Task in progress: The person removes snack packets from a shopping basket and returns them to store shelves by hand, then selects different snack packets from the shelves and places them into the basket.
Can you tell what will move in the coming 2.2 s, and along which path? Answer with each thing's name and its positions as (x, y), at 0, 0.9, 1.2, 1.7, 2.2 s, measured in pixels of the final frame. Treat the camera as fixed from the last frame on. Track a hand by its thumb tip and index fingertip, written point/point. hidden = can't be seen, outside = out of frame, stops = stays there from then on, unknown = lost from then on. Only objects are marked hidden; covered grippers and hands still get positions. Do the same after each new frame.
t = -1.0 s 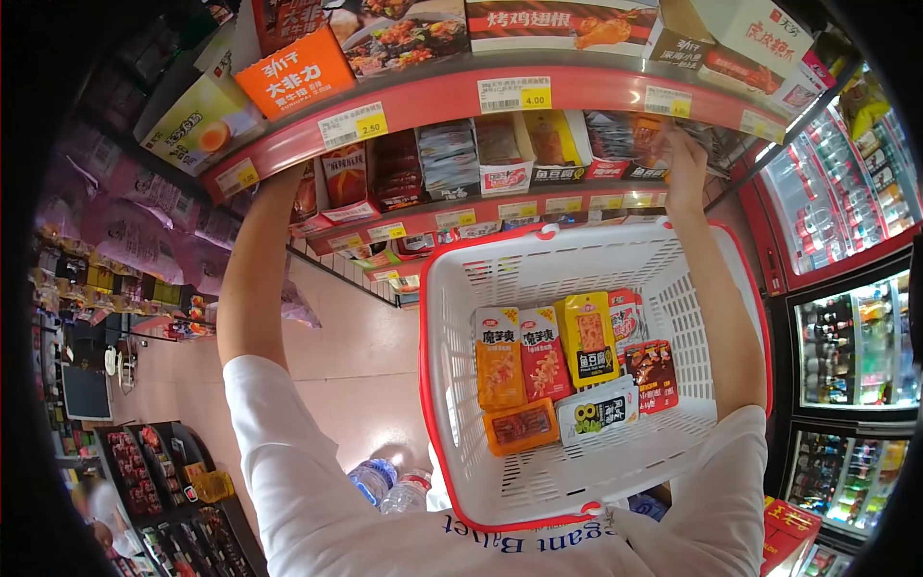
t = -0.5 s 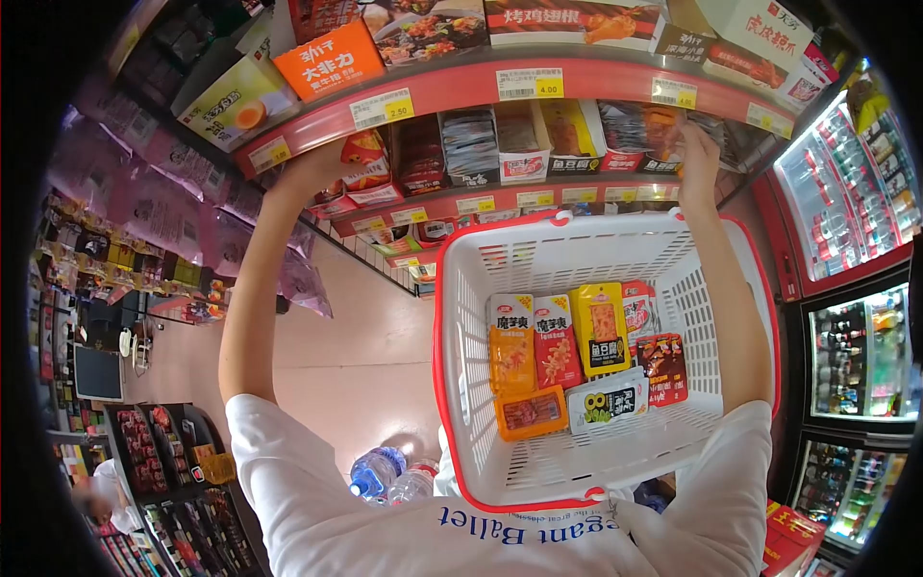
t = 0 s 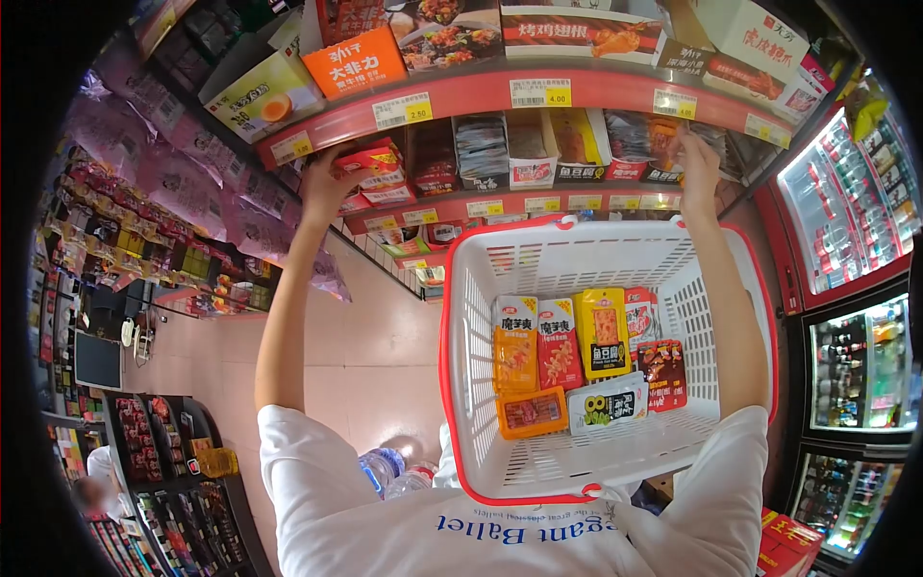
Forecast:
stack of red snack packets: (374, 166) (420, 225) (484, 248) (638, 263) (669, 326)
left hand: (366, 175)/(353, 150) (407, 212)/(395, 219) (485, 246)/(456, 247) (643, 258)/(620, 219) (574, 267)/(578, 242)
right hand: (681, 132)/(668, 139) (482, 266)/(485, 158) (511, 280)/(524, 177) (638, 326)/(637, 270) (668, 359)/(664, 340)

